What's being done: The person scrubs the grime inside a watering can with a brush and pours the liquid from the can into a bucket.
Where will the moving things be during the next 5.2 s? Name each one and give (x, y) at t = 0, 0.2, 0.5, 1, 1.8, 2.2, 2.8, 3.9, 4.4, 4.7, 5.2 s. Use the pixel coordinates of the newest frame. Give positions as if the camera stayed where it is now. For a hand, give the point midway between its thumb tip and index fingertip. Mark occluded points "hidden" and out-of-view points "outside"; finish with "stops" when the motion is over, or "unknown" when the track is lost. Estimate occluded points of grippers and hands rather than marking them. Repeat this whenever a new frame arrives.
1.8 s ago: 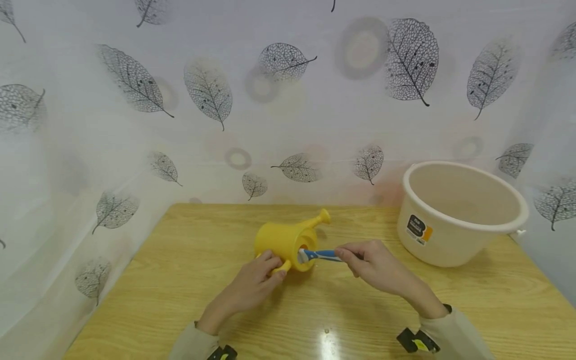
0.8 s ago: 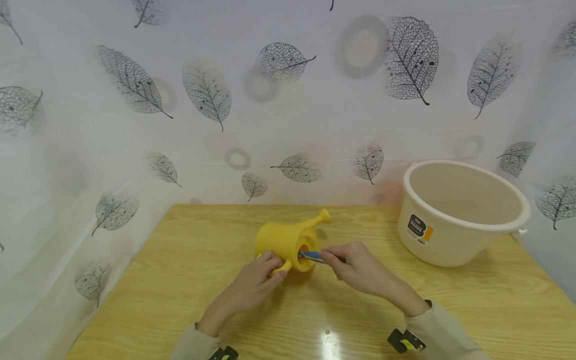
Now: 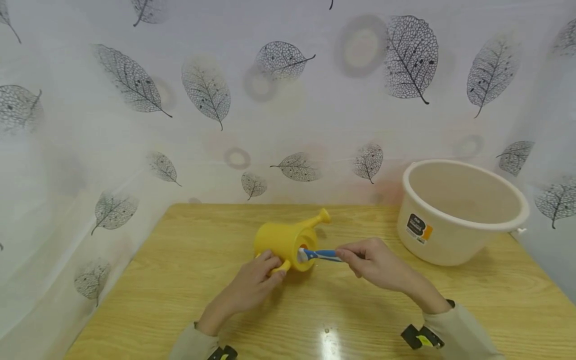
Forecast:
blue and white brush: (329, 256) (329, 256) (326, 256) (317, 255) (323, 255) (330, 253) (326, 257) (323, 255) (330, 257) (329, 256) (319, 254)
right hand: (334, 257) (333, 258) (330, 259) (318, 258) (327, 257) (337, 257) (332, 262) (329, 258) (342, 262) (338, 261) (326, 258)

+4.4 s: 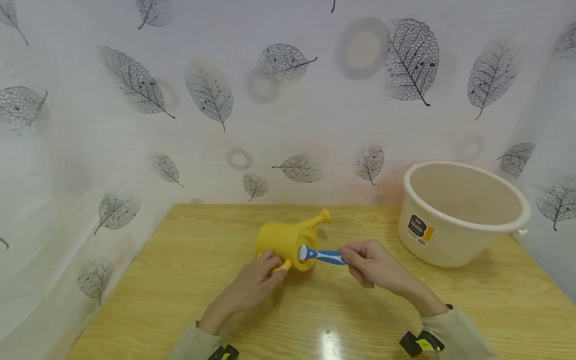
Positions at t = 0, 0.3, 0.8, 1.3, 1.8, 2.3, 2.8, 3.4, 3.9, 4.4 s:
blue and white brush: (331, 257) (330, 257) (320, 254) (318, 257) (324, 258) stops
right hand: (343, 262) (339, 261) (327, 259) (326, 261) (331, 262) (338, 263) (332, 257) (325, 256) (327, 263) (326, 261)

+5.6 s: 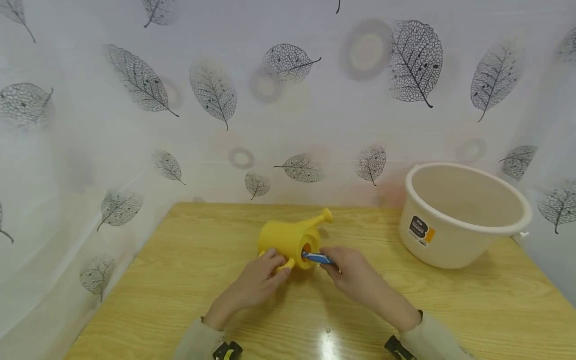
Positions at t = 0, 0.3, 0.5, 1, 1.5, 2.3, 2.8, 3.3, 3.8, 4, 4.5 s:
right hand: (319, 264) (322, 264) (322, 264) (320, 263) (326, 263) (331, 265) (325, 267) (330, 265) (325, 264) stops

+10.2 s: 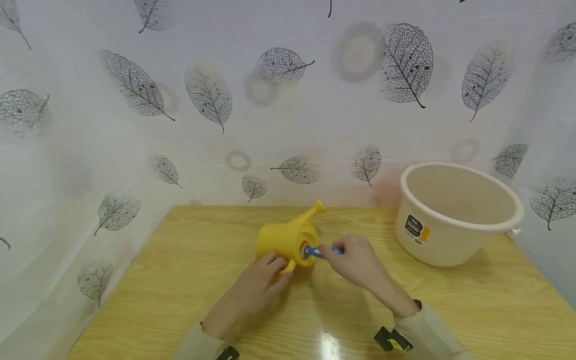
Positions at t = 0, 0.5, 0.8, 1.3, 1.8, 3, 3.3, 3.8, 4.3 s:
right hand: (331, 257) (326, 258) (320, 250) (316, 257) (318, 258) (315, 261) (317, 259) (325, 256) (320, 260)

